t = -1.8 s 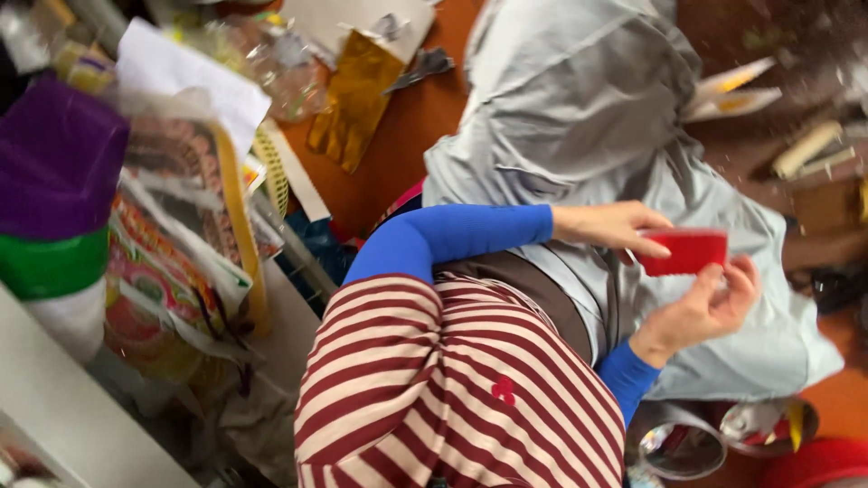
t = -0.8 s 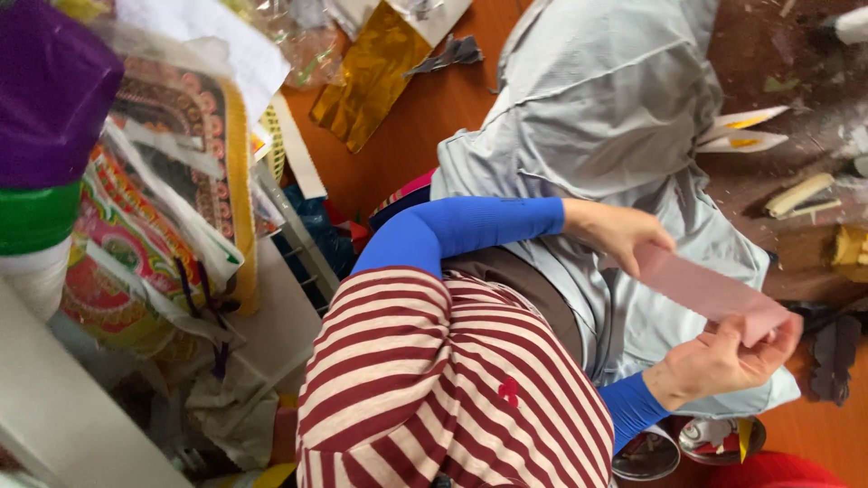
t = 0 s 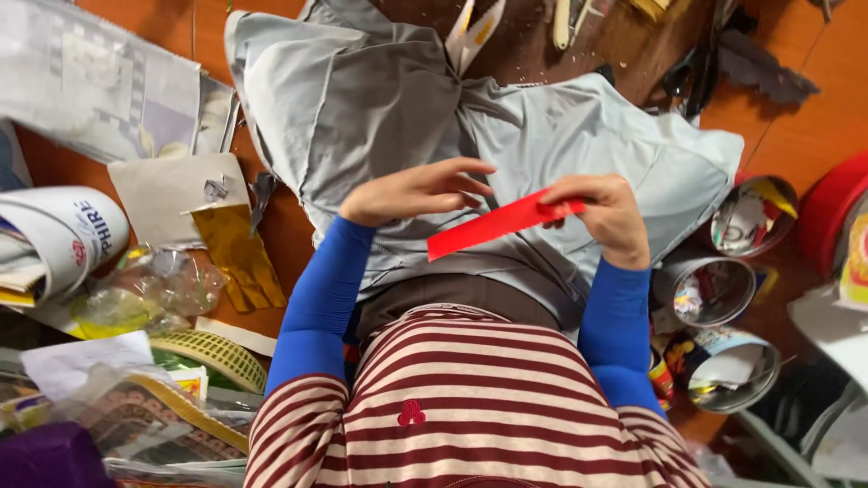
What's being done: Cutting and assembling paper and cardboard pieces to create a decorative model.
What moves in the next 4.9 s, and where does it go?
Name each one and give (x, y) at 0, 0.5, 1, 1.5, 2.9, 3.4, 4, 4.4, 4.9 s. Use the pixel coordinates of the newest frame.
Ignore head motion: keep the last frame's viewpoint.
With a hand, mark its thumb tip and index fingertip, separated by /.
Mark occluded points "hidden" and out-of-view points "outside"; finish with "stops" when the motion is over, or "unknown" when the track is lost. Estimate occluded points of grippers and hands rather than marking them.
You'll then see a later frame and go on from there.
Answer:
red paper strip: (505, 222) (507, 179) (516, 179) (538, 164) (525, 168) (508, 146) (549, 153) (542, 145) (532, 166)
left hand: (458, 224)/(491, 188) (508, 175)/(518, 181) (513, 177)/(526, 169) (515, 183)/(520, 190) (518, 155)/(522, 169) (512, 139)/(510, 161) (511, 168)/(505, 186) (480, 165)/(479, 170) (527, 168)/(517, 186)
right hand: (569, 207)/(552, 197) (556, 151)/(540, 127) (536, 152)/(530, 146) (560, 139)/(563, 134) (533, 150)/(534, 148) (557, 128)/(552, 125) (579, 127)/(570, 130) (584, 134)/(580, 126) (552, 146)/(548, 131)

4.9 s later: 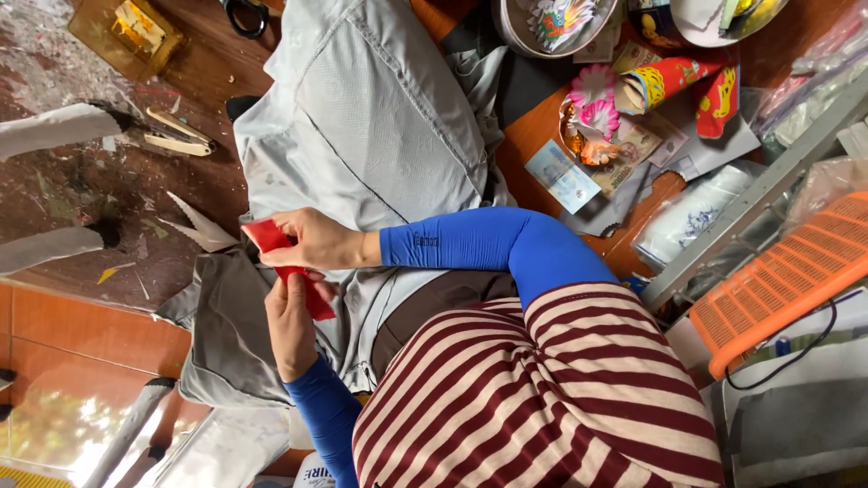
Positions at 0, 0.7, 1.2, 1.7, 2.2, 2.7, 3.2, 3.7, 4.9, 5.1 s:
red paper strip: (289, 268) (273, 241) (273, 251) (213, 245) (209, 278) (138, 378) (138, 382) (135, 381) (177, 389) (174, 419)
black-handled pinking shears: (248, 15) (248, 15) (248, 15) (248, 15) outside (261, 312) (269, 318) (271, 312) (235, 364) (233, 381)
left hand: (290, 273)/(314, 273) (283, 285)/(311, 279) (292, 286)/(287, 269) (257, 257)/(260, 255) (247, 259)/(248, 250) (181, 351)/(170, 338) (183, 355)/(170, 345) (182, 353)/(171, 343) (189, 361)/(184, 353) (187, 391)/(181, 384)
right hand: (263, 261)/(254, 253) (254, 236)/(255, 237) (252, 245)/(251, 240) outside outside (301, 331)/(264, 294) (315, 343)/(261, 317) (312, 339)/(265, 312) (278, 385)/(236, 351) (282, 396)/(239, 368)

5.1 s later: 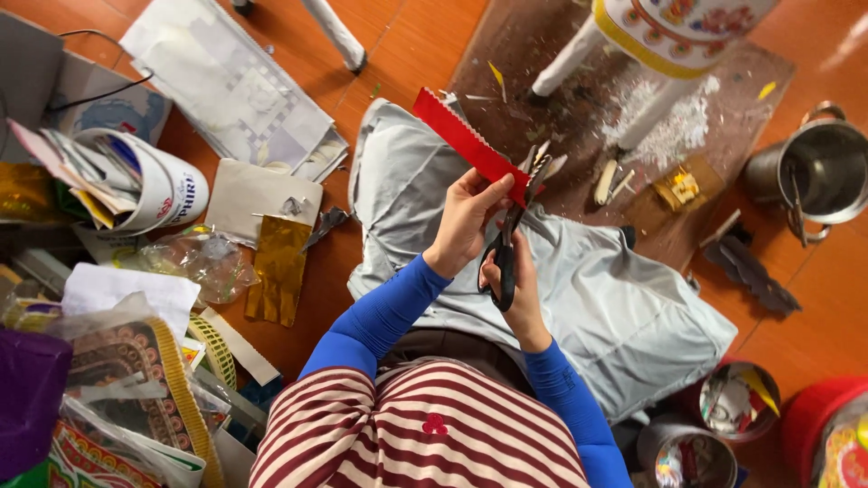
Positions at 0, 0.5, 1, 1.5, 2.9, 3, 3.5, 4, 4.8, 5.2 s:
red paper strip: (471, 145) (426, 114) (442, 106) (473, 114) (479, 127) (477, 128) (479, 137) (484, 145) (477, 156) (480, 154)
black-handled pinking shears: (513, 228) (478, 228) (475, 219) (479, 222) (480, 221) (482, 221) (480, 220) (483, 221) (488, 227) (482, 234)
left hand: (505, 179)/(506, 172) (458, 161)/(461, 152) (452, 166)/(445, 125) (462, 185)/(458, 127) (465, 179)/(460, 134) (465, 178)/(459, 141) (471, 175)/(468, 167) (476, 182)/(474, 170) (472, 161)/(475, 154) (477, 156)/(482, 153)
right hand: (483, 263)/(498, 221) (460, 266)/(474, 217) (469, 259)/(475, 204) (468, 264)/(479, 207) (469, 260)/(483, 212) (471, 258)/(487, 211) (469, 262)/(483, 208) (470, 258)/(486, 210) (472, 257)/(489, 210) (471, 257)/(483, 207)

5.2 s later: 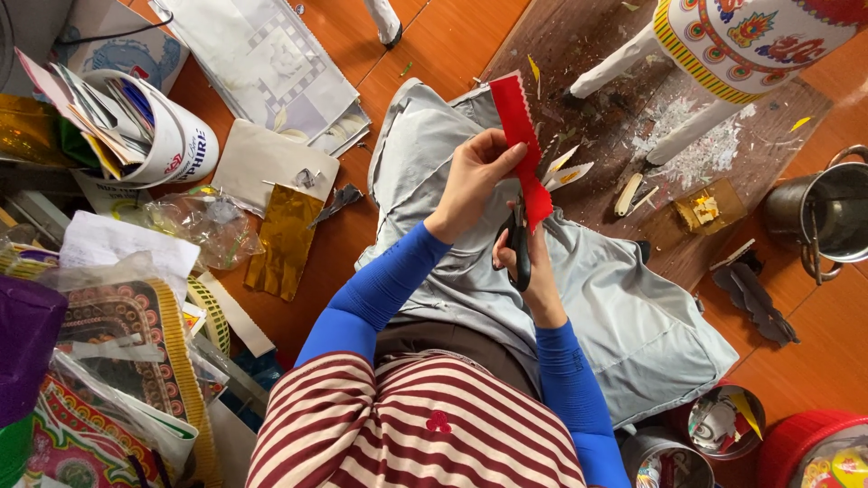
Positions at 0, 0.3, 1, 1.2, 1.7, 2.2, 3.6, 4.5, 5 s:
red paper strip: (522, 146) (525, 144) (526, 160) (524, 160) (521, 161) (494, 171) (531, 137) (510, 91) (508, 92)
black-handled pinking shears: (521, 228) (520, 229) (524, 216) (524, 215) (520, 214) (520, 214) (587, 129) (526, 179) (528, 175)
left hand: (519, 147)/(523, 145) (518, 141)/(525, 144) (522, 158)/(519, 160) (519, 156)/(518, 158) (514, 151)/(515, 154) (502, 152)/(502, 151) (527, 143)/(533, 135) (520, 112)/(522, 114) (522, 113)/(527, 104)
right hand: (497, 250)/(513, 201) (498, 243)/(513, 201) (496, 253)/(512, 205) (497, 252)/(513, 207) (494, 249)/(511, 207) (497, 258)/(512, 204) (545, 160)/(577, 122) (487, 210)/(520, 167) (492, 208)/(523, 168)

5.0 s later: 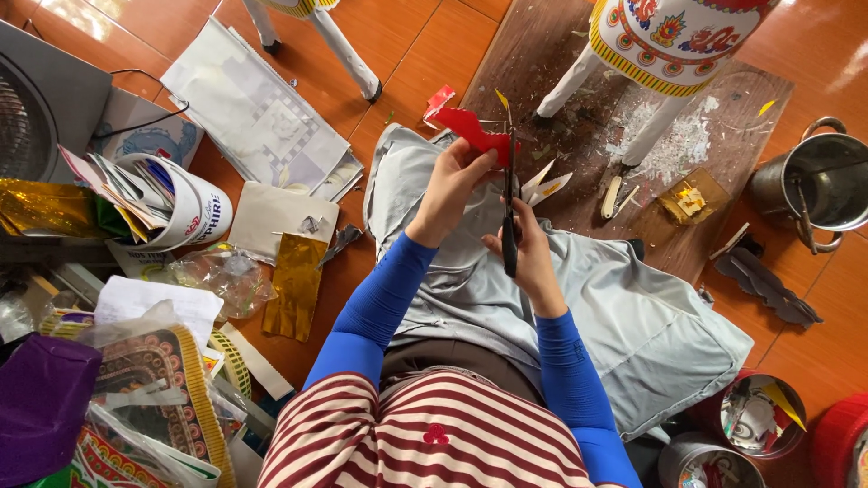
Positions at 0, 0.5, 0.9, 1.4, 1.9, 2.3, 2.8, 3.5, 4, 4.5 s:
red paper strip: (475, 134) (482, 156) (493, 161) (481, 151) (497, 173) (509, 188) (506, 188) (494, 199) stops
black-handled pinking shears: (509, 203) (516, 200) (521, 200) (516, 195) (556, 185) (555, 189) (555, 193) (520, 232) (514, 226) (515, 235)
left hand: (490, 150)/(494, 141) (502, 160)/(508, 156) (509, 159)/(513, 156) (498, 153)/(503, 150) (503, 196)/(506, 166) (506, 191)/(509, 178) (500, 175)/(505, 174) (502, 184)/(501, 182) (499, 182)/(498, 182) (495, 188)/(493, 183)
right hand: (481, 238)/(503, 198) (489, 236)/(503, 194) (494, 229)/(516, 194) (490, 228)/(509, 194) (515, 221)/(536, 183) (513, 223)/(534, 190) (511, 224)/(539, 190) (490, 269)/(511, 214) (488, 263)/(505, 222) (491, 277)/(503, 218)

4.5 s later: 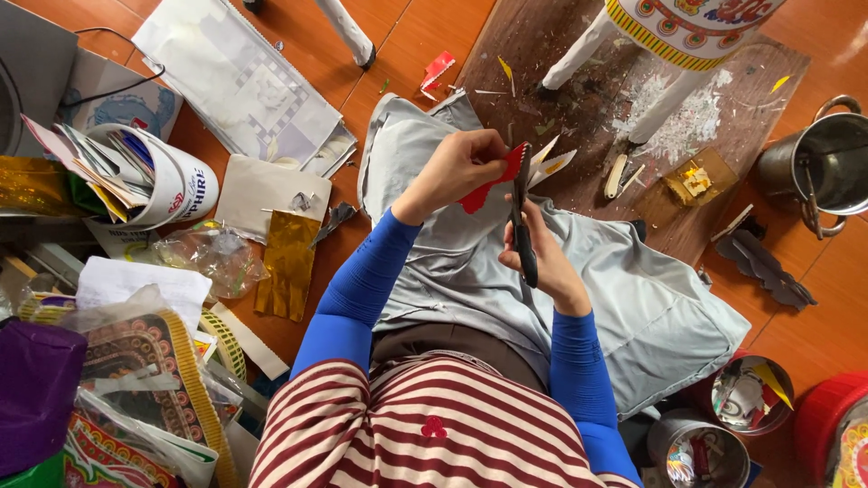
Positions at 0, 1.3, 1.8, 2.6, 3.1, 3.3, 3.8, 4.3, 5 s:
red paper strip: (494, 178) (508, 170) (507, 165) (503, 163) (499, 163) (497, 161) (504, 169) (507, 170) (519, 163)
black-handled pinking shears: (521, 214) (522, 207) (519, 202) (511, 200) (503, 215) (513, 211) (522, 210) (522, 210) (533, 205)
left hand: (501, 164)/(500, 159) (516, 155)/(512, 145) (511, 152)/(504, 143) (502, 155)/(501, 150) (497, 154)/(498, 156) (496, 150)/(497, 152) (508, 160)/(503, 161) (509, 160)/(504, 162) (495, 176)/(496, 173)
right hand: (495, 257)/(508, 196) (489, 250)/(516, 191) (487, 239)/(516, 193) (484, 236)/(502, 193) (483, 244)/(496, 198) (495, 245)/(504, 193) (497, 251)/(512, 196) (494, 251)/(512, 199) (499, 238)/(532, 191)

